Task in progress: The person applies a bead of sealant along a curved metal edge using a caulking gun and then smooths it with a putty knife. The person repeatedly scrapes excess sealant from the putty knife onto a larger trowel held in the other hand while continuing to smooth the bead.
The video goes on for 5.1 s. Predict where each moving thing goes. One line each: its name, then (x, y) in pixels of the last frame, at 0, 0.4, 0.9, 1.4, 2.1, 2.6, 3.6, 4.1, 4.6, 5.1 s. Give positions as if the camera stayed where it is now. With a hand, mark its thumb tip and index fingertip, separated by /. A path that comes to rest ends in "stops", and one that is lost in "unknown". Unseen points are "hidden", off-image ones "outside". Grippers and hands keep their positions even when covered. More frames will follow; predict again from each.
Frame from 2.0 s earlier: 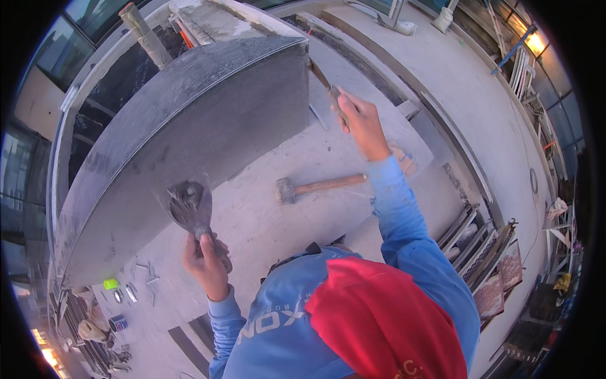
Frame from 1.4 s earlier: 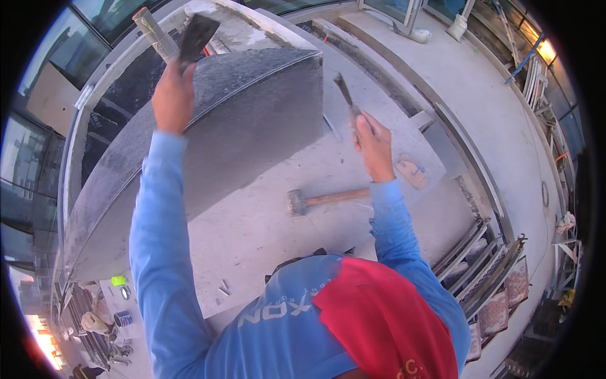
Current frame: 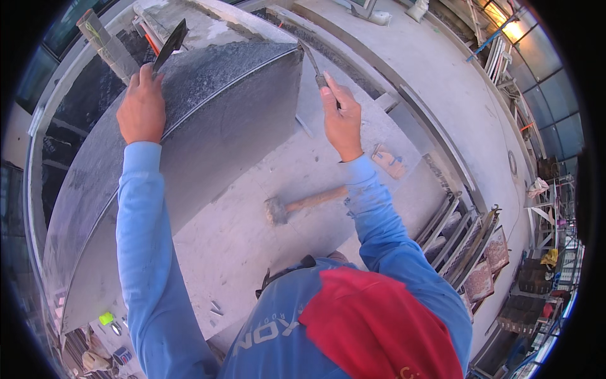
narrow putty knife: (317, 73) (308, 76) (312, 74) (309, 83) (296, 78) (309, 71) (287, 40) (315, 30) (334, 71) (302, 81)
right hand: (324, 89)/(324, 75) (311, 96)/(313, 81) (316, 90)/(317, 77) (311, 104)/(314, 87) (290, 97)/(298, 79) (308, 91)/(314, 74) (303, 22)/(283, 27) (333, 16)/(318, 18) (338, 88)/(338, 74) (301, 98)/(305, 84)

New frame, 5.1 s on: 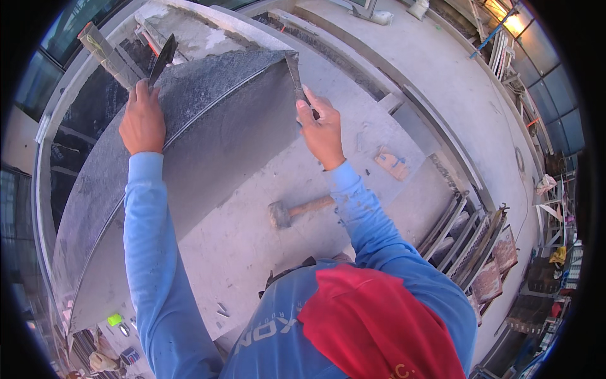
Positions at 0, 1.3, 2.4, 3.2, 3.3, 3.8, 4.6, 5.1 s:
wide triangular scraper trowel: (161, 63) (157, 66) (157, 65) (159, 66) (159, 66) (157, 66) (182, 53) (161, 64)
narrow putty knife: (298, 86) (298, 82) (289, 88) (279, 60) (288, 52) (328, 28) (335, 68) (327, 44)
left hand: (155, 91)/(144, 86) (153, 92)/(142, 88) (152, 92)/(141, 88) (154, 93)/(144, 88) (153, 93)/(142, 89) (153, 91)/(142, 87) (173, 84)/(166, 76) (155, 91)/(144, 87)
right hand: (298, 103)/(301, 89) (293, 100)/(299, 85) (282, 110)/(290, 92) (308, 42)/(289, 41) (312, 38)/(296, 39) (352, 38)/(339, 25) (334, 80)/(333, 69) (346, 51)/(333, 41)

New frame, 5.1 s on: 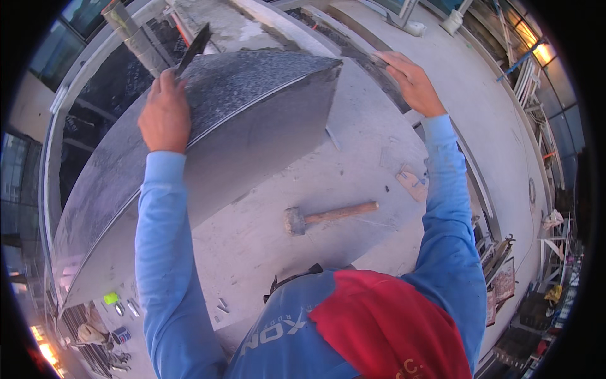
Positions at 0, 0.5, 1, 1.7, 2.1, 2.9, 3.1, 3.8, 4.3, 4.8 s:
wide triangular scraper trowel: (192, 51) (189, 53) (187, 53) (183, 55) (183, 54) (187, 50) (188, 51) (182, 63) (191, 50) (187, 57)
narrow putty knife: (371, 57) (363, 64) (378, 98) (342, 104) (328, 104) (316, 109) (310, 121) (289, 115) (281, 119) (307, 58)
right hand: (390, 67)/(378, 54) (378, 70)/(367, 60) (378, 110)/(373, 101) (348, 113)/(346, 100) (325, 128)/(328, 111) (315, 130)/(320, 110) (314, 143)/(318, 122) (288, 136)/(293, 115) (278, 137)/(282, 119) (337, 59)/(313, 43)

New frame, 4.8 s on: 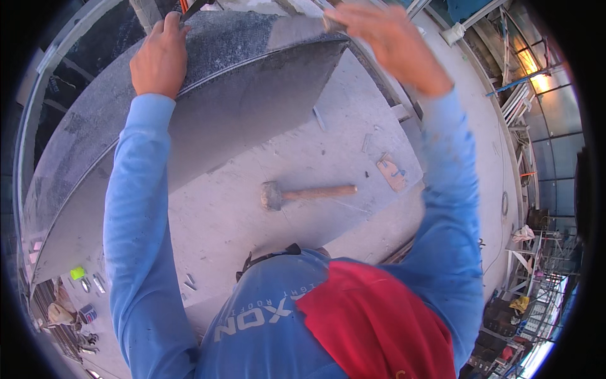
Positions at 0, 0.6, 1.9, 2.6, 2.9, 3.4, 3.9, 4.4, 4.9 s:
wide triangular scraper trowel: (193, 9) (195, 5) (188, 6) (190, 3) (191, 3) outside (191, 195) (188, 219) (43, 150)
narrow putty knife: (320, 27) (343, 26) hidden (329, 70) (301, 80) (315, 131) (309, 219) (238, 236) (302, 111)
left hand: (185, 28)/(175, 19) (180, 31)/(170, 21) (176, 32)/(164, 22) (177, 30)/(163, 22) (176, 30)/(164, 24) (171, 20)/(157, 13) (195, 230)/(196, 230) (189, 251)/(184, 247) (56, 162)/(49, 166)
right hand: (350, 33)/(329, 13) (369, 18)/(354, 15) (406, 22)/(395, 8) (321, 86)/(329, 74) (295, 101)/(305, 84) (319, 152)/(320, 133) (327, 245)/(332, 222) (268, 256)/(259, 238) (319, 129)/(298, 117)

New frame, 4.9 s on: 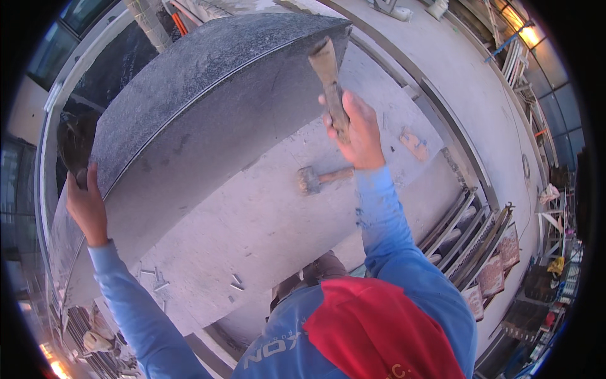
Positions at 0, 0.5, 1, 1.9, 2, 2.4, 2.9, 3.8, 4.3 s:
wide triangular scraper trowel: (78, 152) (103, 142) (80, 187) (84, 186) stops
narrow putty knife: (330, 83) (330, 58) (322, 62) (312, 68) (304, 74) (307, 68) (295, 73) (256, 104) (249, 114)
left hand: (93, 162)/(84, 168) (106, 166)/(89, 160) (97, 194)/(86, 195) (97, 194)/(85, 192) (97, 194)/(85, 192) (97, 195)/(86, 193) (98, 195)/(87, 194) (100, 196)/(89, 197) (100, 197)/(90, 199)
right hand: (348, 94)/(327, 90) (331, 71)/(336, 62) (323, 73)/(327, 65) (309, 81)/(320, 71) (303, 91)/(313, 79) (300, 82)/(311, 71) (291, 92)/(302, 79) (254, 125)/(265, 106) (250, 134)/(257, 114)

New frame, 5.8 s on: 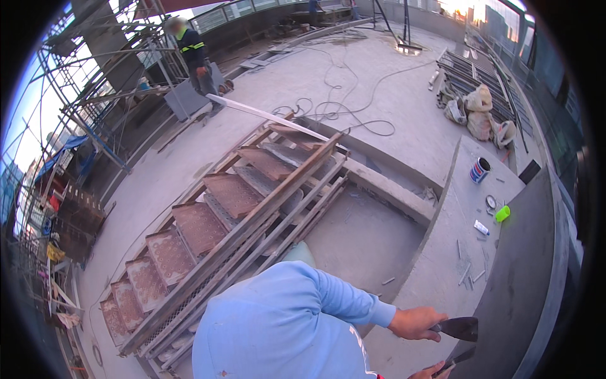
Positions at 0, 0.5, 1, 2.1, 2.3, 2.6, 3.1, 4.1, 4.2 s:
wide triangular scraper trowel: (456, 328) (448, 287) (430, 234) (457, 330) (457, 357) (455, 369) (457, 360) (431, 377) (430, 377)
narrow putty knife: (454, 361) (456, 334) (448, 290) hidden hidden hidden hidden hidden hidden
left hand: (435, 341)/(441, 324) (428, 305)/(433, 285) (414, 255)/(419, 237) (437, 342)/(433, 337) (436, 367)/(432, 361) (436, 377)/(433, 370) (440, 368)/(438, 360) outside/(417, 375) outside/(416, 376)
right hand: (445, 360)/(455, 362) (446, 331)/(454, 335) (435, 292)/(443, 295) unknown

